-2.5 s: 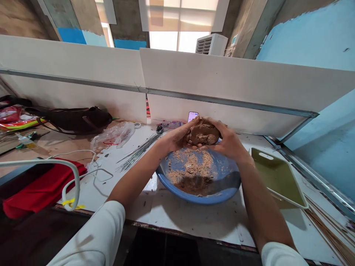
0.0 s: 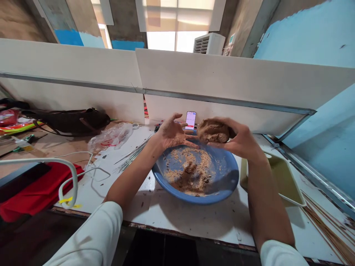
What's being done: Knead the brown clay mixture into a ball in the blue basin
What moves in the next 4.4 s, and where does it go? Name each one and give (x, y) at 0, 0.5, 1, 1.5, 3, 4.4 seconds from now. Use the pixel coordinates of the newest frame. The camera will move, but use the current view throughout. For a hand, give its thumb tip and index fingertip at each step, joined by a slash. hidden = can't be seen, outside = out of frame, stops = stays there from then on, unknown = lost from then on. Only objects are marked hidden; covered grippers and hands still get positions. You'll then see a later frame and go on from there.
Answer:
brown clay ball: (214, 132) (211, 129) (197, 131) (199, 142) (188, 153) (184, 160)
left hand: (181, 115)/(199, 122) (171, 112)/(188, 114) (168, 104)/(189, 101) (169, 101)/(192, 100) (172, 109)/(180, 100) (172, 110)/(181, 104)
right hand: (204, 146)/(204, 122) (201, 139)/(206, 114) (189, 144)/(190, 121) (193, 152)/(188, 129) (183, 164)/(183, 124) (182, 173)/(177, 131)

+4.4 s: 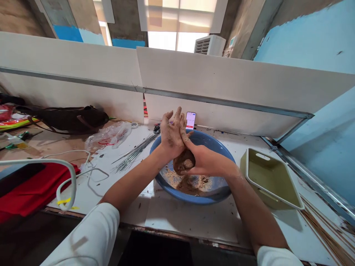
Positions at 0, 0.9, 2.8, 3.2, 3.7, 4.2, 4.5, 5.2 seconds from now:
brown clay ball: (184, 161) (181, 167) hidden (177, 168) (176, 165) (188, 156) (181, 171) (201, 164)
left hand: (173, 109)/(182, 104) (176, 117)/(182, 115) (169, 102)/(181, 95) (157, 100)/(166, 92) (158, 104)/(164, 97) (172, 108)/(179, 102) (157, 100)/(162, 92) (190, 110)/(199, 117)
right hand: (182, 174)/(177, 131) (181, 178)/(171, 143) unknown

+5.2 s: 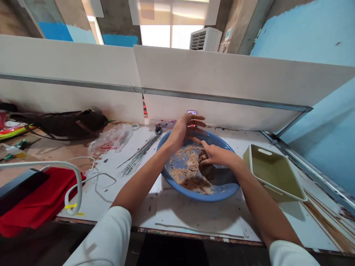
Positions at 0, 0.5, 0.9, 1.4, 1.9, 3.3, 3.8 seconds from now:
brown clay ball: (206, 163) (203, 156) (200, 155) (194, 161) (204, 143) (202, 138) (196, 138)
left hand: (197, 112)/(205, 118) (194, 124)/(191, 100) (193, 134)/(197, 104) (191, 132)/(197, 109) (183, 123)/(187, 115) (198, 127)/(200, 129) (193, 128)/(196, 125)
right hand: (201, 163)/(199, 147) (203, 163)/(200, 152) (196, 160)/(198, 150) (194, 167)/(190, 155) (202, 142)/(200, 135) (192, 120)/(192, 130) (188, 120)/(191, 128)

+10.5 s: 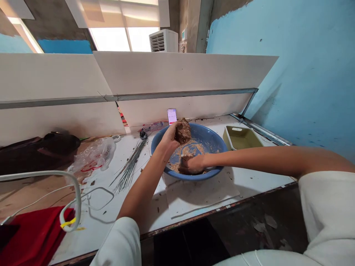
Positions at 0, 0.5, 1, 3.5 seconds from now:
right hand: (183, 171)/(186, 172) (175, 176)/(175, 177) (175, 165)/(180, 168) (175, 118)/(179, 124)

